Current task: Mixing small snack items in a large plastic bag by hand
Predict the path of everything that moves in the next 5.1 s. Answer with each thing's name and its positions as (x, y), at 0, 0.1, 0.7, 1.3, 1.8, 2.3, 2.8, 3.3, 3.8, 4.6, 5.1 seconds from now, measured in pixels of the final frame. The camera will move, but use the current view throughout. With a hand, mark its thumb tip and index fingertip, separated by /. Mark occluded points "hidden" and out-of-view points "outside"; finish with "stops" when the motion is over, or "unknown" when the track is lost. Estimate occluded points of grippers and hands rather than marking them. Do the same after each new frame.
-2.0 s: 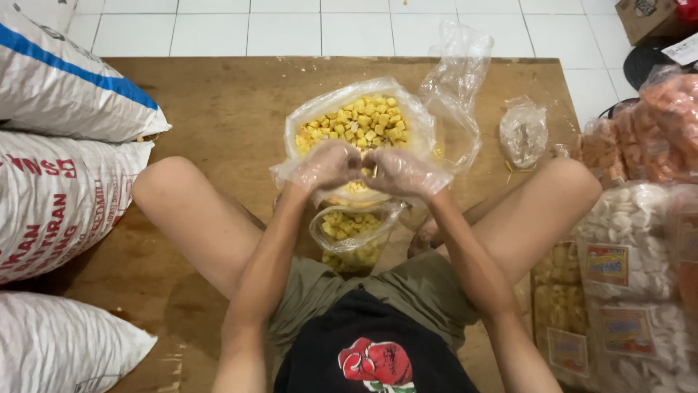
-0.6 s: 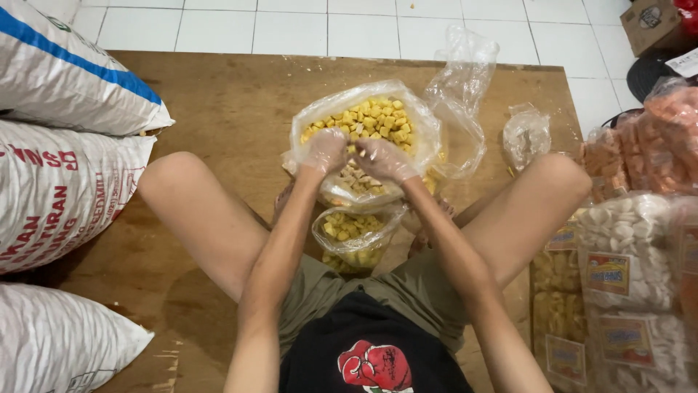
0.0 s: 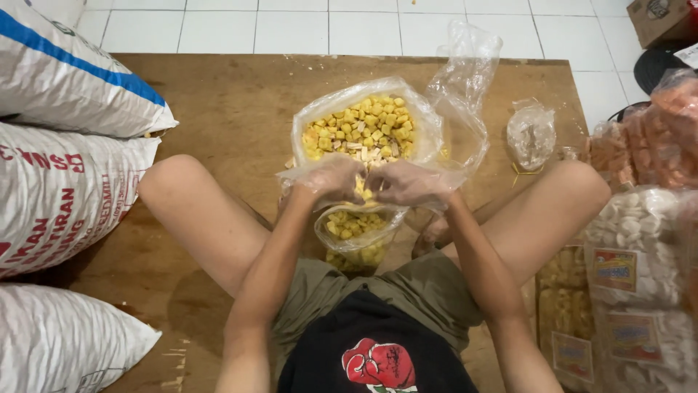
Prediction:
handful of yellow and white snacks: hidden hidden (359, 158) (360, 152) (362, 131) (362, 182) hidden hidden hidden hidden hidden
handful of yellow and white snacks: hidden hidden hidden hidden hidden hidden hidden (361, 160) (363, 157) (367, 138) (358, 159)
left hand: (361, 209)/(363, 189) (360, 212)/(365, 190) (339, 173)/(335, 162) (350, 162)/(349, 158) (353, 138)/(356, 130) (356, 203)/(356, 200) (364, 190)/(362, 183) (352, 174)/(348, 168) (356, 168)/(350, 165) (354, 152)/(355, 143) (351, 170)/(343, 164)
right hand: (376, 203)/(372, 196) (377, 204)/(373, 198) (381, 172)/(383, 169) (358, 163)/(359, 153) (360, 140)/(362, 129) (362, 198)/(365, 193) (372, 185)/(374, 183) (372, 166)/(376, 166) (361, 171)/(367, 164) (366, 147)/(371, 138) (351, 175)/(353, 164)

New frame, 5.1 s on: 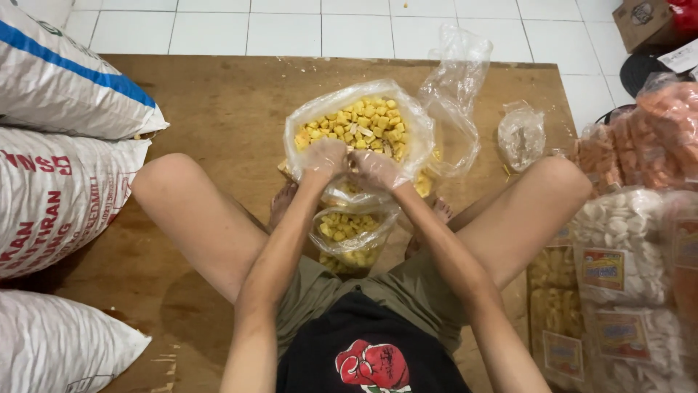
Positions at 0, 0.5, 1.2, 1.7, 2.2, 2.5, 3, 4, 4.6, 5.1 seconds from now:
handful of yellow and white snacks: (351, 160) (354, 145) (355, 203) hidden hidden hidden hidden hidden hidden hidden
handful of yellow and white snacks: hidden hidden hidden hidden hidden (351, 154) (350, 155) (364, 168) (361, 200) hidden
left hand: (345, 171)/(337, 166) (352, 153)/(348, 157) (349, 201)/(344, 205) (352, 186)/(344, 183) (339, 174)/(334, 157) (336, 164)/(338, 145) (342, 169)/(344, 162) (357, 184)/(355, 184) (356, 211)/(356, 208) (330, 173)/(330, 161)
right hand: (345, 177)/(346, 166) (348, 156)/(352, 147) (358, 227)/(361, 217) (360, 208)/(357, 199) (371, 177)/(367, 149) (365, 170)/(365, 157) (348, 174)/(347, 162) (362, 186)/(363, 175) (371, 216)/(372, 215) (382, 178)/(382, 171)

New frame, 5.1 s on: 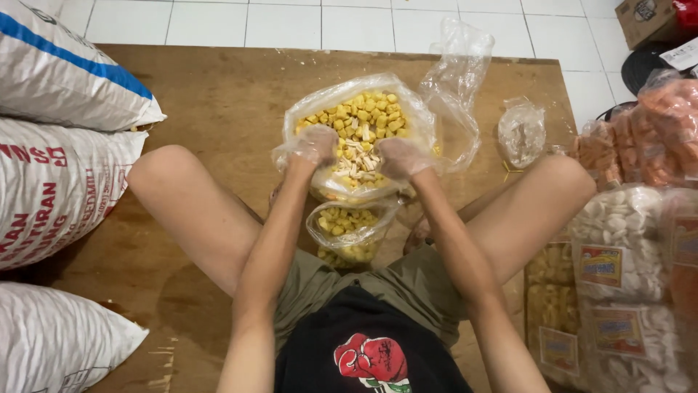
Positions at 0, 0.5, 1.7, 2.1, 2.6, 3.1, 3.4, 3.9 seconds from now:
handful of yellow and white snacks: hidden (348, 154) (348, 153) (360, 136) (363, 171) (356, 205) hidden hidden
left hand: (330, 167)/(330, 155) (337, 170)/(332, 160) (344, 163)/(340, 162) (358, 146)/(356, 134) (360, 187)/(353, 181) (354, 217)/(349, 212) (352, 186)/(344, 187) (326, 154)/(325, 155)
right hand: (383, 172)/(382, 165) (353, 172)/(354, 162) (349, 171)/(346, 161) (356, 146)/(350, 129) (362, 186)/(360, 174) (364, 222)/(366, 218) (368, 200)/(365, 197) (358, 173)/(354, 156)

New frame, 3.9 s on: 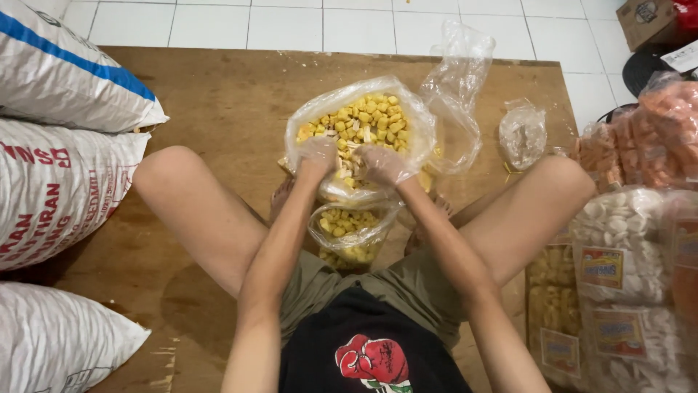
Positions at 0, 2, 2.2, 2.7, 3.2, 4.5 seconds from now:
handful of yellow and white snacks: (347, 158) (351, 199) hidden hidden hidden hidden
handful of yellow and white snacks: hidden hidden hidden (354, 152) (353, 153) (363, 190)
left hand: (327, 156)/(325, 157) (349, 206)/(339, 203) (347, 178)/(341, 170) (340, 162)/(341, 155) (344, 162)/(346, 156) (358, 194)/(351, 200)
right hand: (358, 175)/(355, 158) (363, 206)/(356, 201) (376, 167)/(371, 162) (360, 165)/(354, 150) (353, 161)/(355, 148) (362, 205)/(361, 194)

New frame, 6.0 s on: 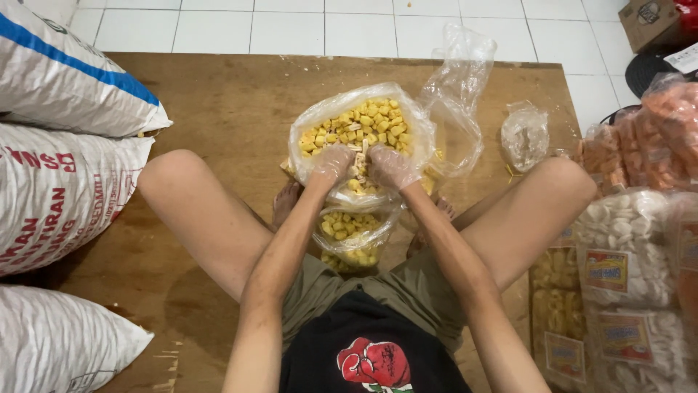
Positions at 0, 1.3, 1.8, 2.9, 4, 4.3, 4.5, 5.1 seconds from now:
left hand: (346, 170)/(347, 164) (362, 171)/(354, 158) (350, 176)/(346, 178) (351, 182)/(338, 168) (331, 151)/(327, 151) (342, 169)/(343, 166) (346, 174)/(344, 166) (363, 174)/(357, 171)
right hand: (369, 165)/(372, 159) (368, 171)/(362, 161) (370, 197)/(364, 193) (361, 178)/(357, 159) (368, 154)/(364, 147) (365, 171)/(360, 163) (365, 176)/(361, 166) (364, 177)/(365, 168)

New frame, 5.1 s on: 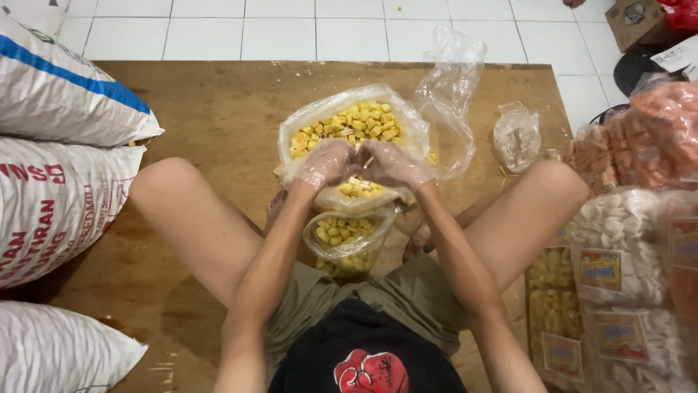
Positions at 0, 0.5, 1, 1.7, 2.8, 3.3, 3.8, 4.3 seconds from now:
handful of yellow and white snacks: (361, 159) (357, 199) hidden hidden hidden hidden hidden hidden
handful of yellow and white snacks: hidden hidden hidden (348, 176) (358, 197) hidden hidden hidden
left hand: (358, 175)/(352, 173) (352, 207)/(342, 207) (345, 184)/(337, 183) (336, 176)/(335, 175) (348, 204)/(348, 209) (350, 196)/(336, 188) (356, 185)/(348, 174) (340, 174)/(336, 168)
right hand: (359, 178)/(360, 170) (363, 223)/(355, 212) (365, 187)/(366, 179) (358, 188)/(355, 181) (362, 213)/(368, 203) (366, 191)/(370, 184) (366, 176)/(367, 168) (358, 189)/(364, 175)

